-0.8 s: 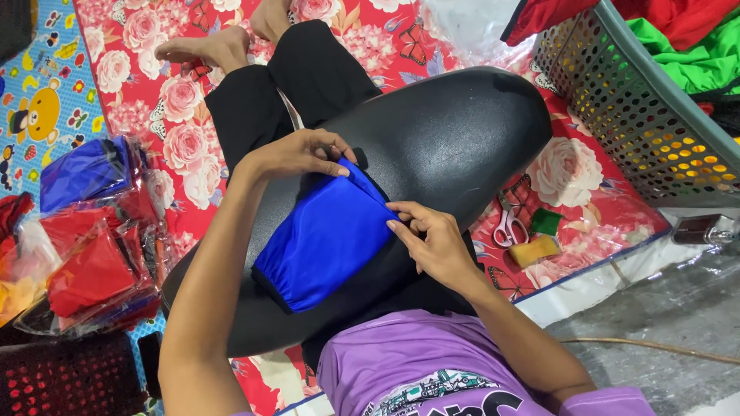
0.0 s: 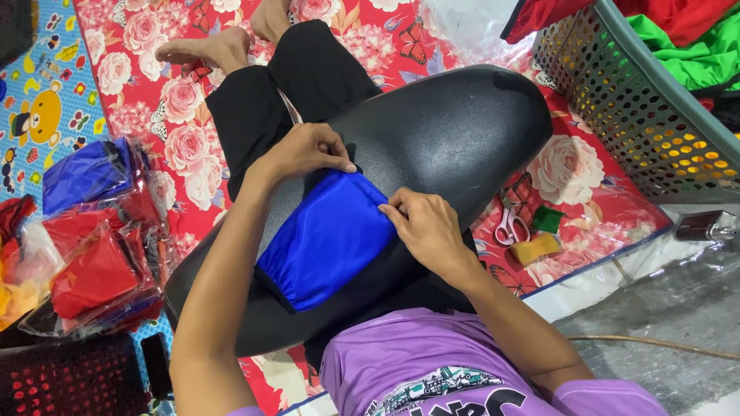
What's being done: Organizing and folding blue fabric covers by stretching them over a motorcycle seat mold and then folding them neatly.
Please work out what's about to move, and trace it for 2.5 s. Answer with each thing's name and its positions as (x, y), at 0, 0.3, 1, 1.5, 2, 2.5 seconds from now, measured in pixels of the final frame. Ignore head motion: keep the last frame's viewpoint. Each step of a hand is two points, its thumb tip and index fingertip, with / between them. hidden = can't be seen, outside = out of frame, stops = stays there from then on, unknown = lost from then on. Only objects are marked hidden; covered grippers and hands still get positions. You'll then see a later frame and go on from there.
left hand: (354, 170)/(351, 163) (346, 169)/(346, 163) (341, 185)/(330, 178) (326, 179)/(320, 177) (321, 180)/(313, 174) (306, 191)/(293, 179)
right hand: (388, 204)/(390, 208) (389, 206)/(392, 207) (386, 212)/(390, 212) (368, 189)/(379, 190) (351, 201)/(363, 179) (317, 240)/(307, 189)

